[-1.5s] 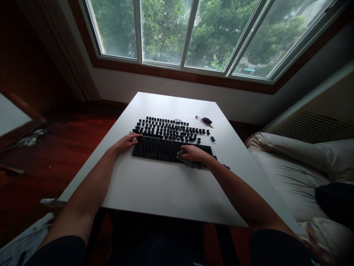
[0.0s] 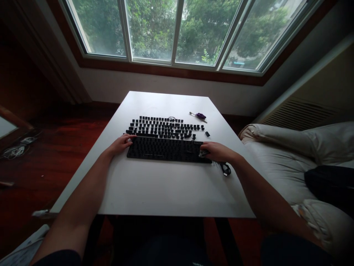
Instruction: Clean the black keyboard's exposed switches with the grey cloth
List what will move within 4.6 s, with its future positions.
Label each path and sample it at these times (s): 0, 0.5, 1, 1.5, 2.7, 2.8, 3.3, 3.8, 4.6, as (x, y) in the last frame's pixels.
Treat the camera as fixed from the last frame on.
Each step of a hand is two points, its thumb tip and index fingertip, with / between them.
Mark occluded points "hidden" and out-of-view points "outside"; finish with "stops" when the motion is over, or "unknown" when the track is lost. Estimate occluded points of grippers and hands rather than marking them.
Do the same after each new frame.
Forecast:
grey cloth: (204, 154) (205, 157) (206, 157) (182, 157) (148, 160) (153, 159) (182, 160) (200, 149) (134, 137)
right hand: (208, 156)/(203, 154) (209, 158)/(204, 155) (206, 160)/(205, 158) (185, 159)/(181, 155) (152, 160)/(149, 158) (156, 161)/(153, 158) (186, 163)/(181, 160) (206, 150)/(197, 148) (136, 137)/(134, 134)

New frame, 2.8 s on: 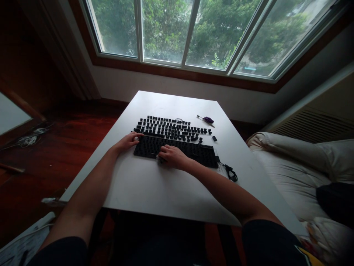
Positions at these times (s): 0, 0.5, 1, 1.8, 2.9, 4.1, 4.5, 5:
grey cloth: (160, 159) (190, 162) (209, 152) (143, 136) (139, 136) (148, 138) (156, 139) (162, 141)
right hand: (164, 161)/(161, 157) (194, 166)/(189, 162) (215, 154)/(206, 151) (145, 136)/(143, 133) (141, 137)/(139, 136) (151, 139)/(147, 141) (160, 140)/(156, 141) (163, 141)/(163, 139)

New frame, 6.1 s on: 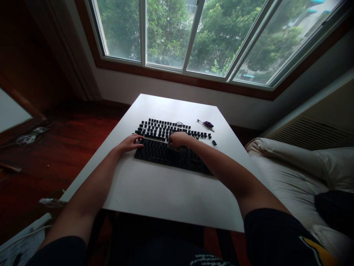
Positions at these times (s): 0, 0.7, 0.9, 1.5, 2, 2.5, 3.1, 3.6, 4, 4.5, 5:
grey cloth: (171, 145) (186, 146) (185, 145) (191, 146) (193, 146) (193, 146) (202, 147) (205, 156) (205, 154) (204, 153) (204, 147)
right hand: (172, 145)/(172, 142) (188, 148)/(185, 146) (189, 148)/(185, 145) (194, 148)/(190, 147) (196, 150)/(192, 148) (196, 150)/(193, 147) (204, 150)/(200, 146) (209, 158)/(203, 156) (210, 157)/(204, 155) (207, 156)/(203, 152) (207, 149)/(203, 146)

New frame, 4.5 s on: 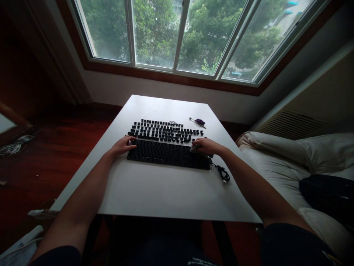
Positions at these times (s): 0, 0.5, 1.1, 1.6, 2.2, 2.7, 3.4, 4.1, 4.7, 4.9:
grey cloth: (194, 149) (194, 143) (204, 164) (211, 150) (193, 149) (184, 156) (188, 156) (153, 148) (182, 148) (206, 150)
right hand: (197, 151)/(193, 148) (197, 145)/(194, 143) (200, 161)/(196, 160) (208, 148)/(206, 147) (196, 150)/(192, 147) (187, 158)/(183, 156) (190, 158)/(187, 157) (157, 151)/(153, 150) (183, 148)/(182, 145) (204, 150)/(203, 147)

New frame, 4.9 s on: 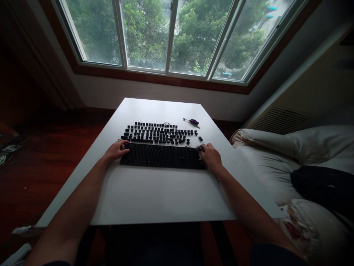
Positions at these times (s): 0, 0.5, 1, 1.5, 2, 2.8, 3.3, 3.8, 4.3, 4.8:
grey cloth: (200, 151) (164, 147) (133, 147) (183, 150) (213, 138) (206, 131) stops
left hand: (129, 150)/(130, 144) (130, 149)/(131, 143) (128, 149)/(130, 142) (130, 149)/(131, 143) (132, 142)/(130, 142) (130, 142)/(129, 141) (129, 142)/(128, 141) (120, 139)/(122, 136) (122, 139)/(124, 136) (125, 138)/(128, 137)
right hand: (198, 151)/(197, 148) (167, 150)/(165, 143) (137, 148)/(135, 147) (186, 150)/(184, 148) (215, 134)/(218, 133) (199, 139)/(197, 136) stops

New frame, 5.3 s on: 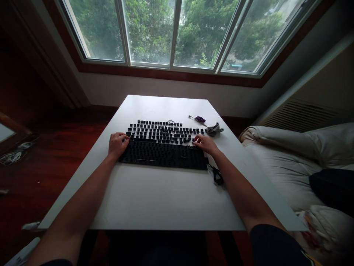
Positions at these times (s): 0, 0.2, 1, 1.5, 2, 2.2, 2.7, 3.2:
left hand: (128, 140)/(129, 140) (128, 140)/(129, 141) (133, 143)/(133, 142) (134, 145)/(134, 141) (134, 144)/(134, 139) stops
right hand: (193, 143)/(195, 142) (194, 144)/(195, 142) (200, 153)/(199, 152) (204, 167)/(202, 166) (205, 167)/(202, 166) (205, 169)/(201, 167) (202, 166)/(201, 164) (201, 166)/(201, 165)

